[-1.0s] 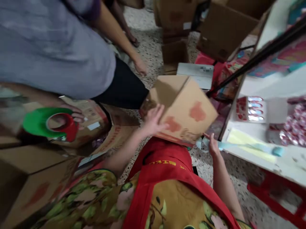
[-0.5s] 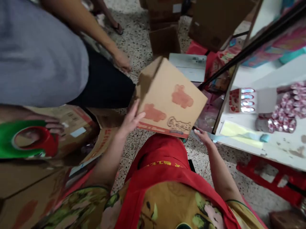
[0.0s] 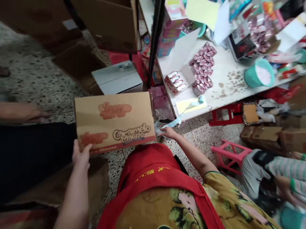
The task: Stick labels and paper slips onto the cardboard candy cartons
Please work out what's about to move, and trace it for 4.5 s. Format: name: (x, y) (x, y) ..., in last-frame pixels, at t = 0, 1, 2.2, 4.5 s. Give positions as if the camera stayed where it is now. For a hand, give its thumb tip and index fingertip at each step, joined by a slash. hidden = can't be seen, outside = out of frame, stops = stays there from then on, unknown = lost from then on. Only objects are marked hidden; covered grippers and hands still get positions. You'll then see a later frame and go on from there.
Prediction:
brown Caramelo cardboard carton: (120, 119) (131, 125) (131, 125) hidden
light blue paper strip: (181, 116) (222, 97) (220, 97) (221, 104)
right hand: (160, 134)/(160, 130) (212, 97)/(212, 93) (218, 105)/(219, 102) (291, 118)/(289, 119)

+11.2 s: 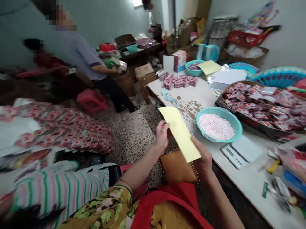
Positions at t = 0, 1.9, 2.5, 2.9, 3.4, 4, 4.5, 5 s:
yellow-backed label sheet: (180, 133) (151, 101) (148, 85) (145, 77) (138, 76) (145, 81) (152, 83) (156, 79)
left hand: (171, 121)/(169, 122) (134, 88)/(136, 89) (135, 77)/(138, 76) (133, 71)/(135, 71) (137, 69)/(138, 69) (144, 73)/(147, 74) (155, 76)/(157, 77) (155, 68)/(156, 69)
right hand: (191, 146)/(190, 137) (155, 97)/(159, 101) (154, 81)/(160, 81) (147, 73)/(151, 74) (139, 65)/(140, 67) (150, 71)/(151, 74) (152, 74)/(154, 78) (152, 73)/(154, 76)

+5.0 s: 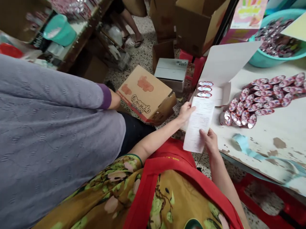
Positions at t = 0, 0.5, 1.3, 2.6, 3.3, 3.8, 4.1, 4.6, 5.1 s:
yellow-backed label sheet: (199, 124) (194, 118) (201, 138) (210, 132) stops
small white label: hidden hidden hidden (168, 106) (167, 115) (157, 112) (151, 112) (146, 110) (146, 109)
left hand: (195, 108)/(193, 106) (174, 110)/(173, 109) (199, 113)/(206, 110) (167, 109)/(164, 104) (167, 115)/(166, 106) (152, 109)/(152, 109) (148, 108)/(148, 109) (143, 105)/(142, 106) (144, 104)/(144, 104)
right hand: (200, 130)/(201, 128) (222, 127)/(230, 125) (204, 126)/(202, 125) (171, 108)/(176, 108) (165, 112)/(168, 111) (160, 112)/(165, 113) (155, 112)/(158, 115) (149, 110)/(150, 115) (150, 109)/(151, 114)

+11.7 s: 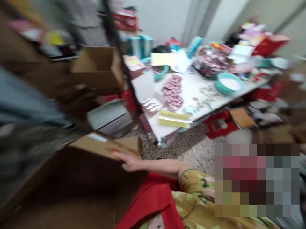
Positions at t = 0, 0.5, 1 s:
brown Caramelo cardboard carton: (76, 184) (158, 138) (232, 130)
small white label: (98, 137) (172, 85) hidden
right hand: (122, 166)/(110, 156) (172, 154)/(165, 134) (266, 189)/(276, 173)

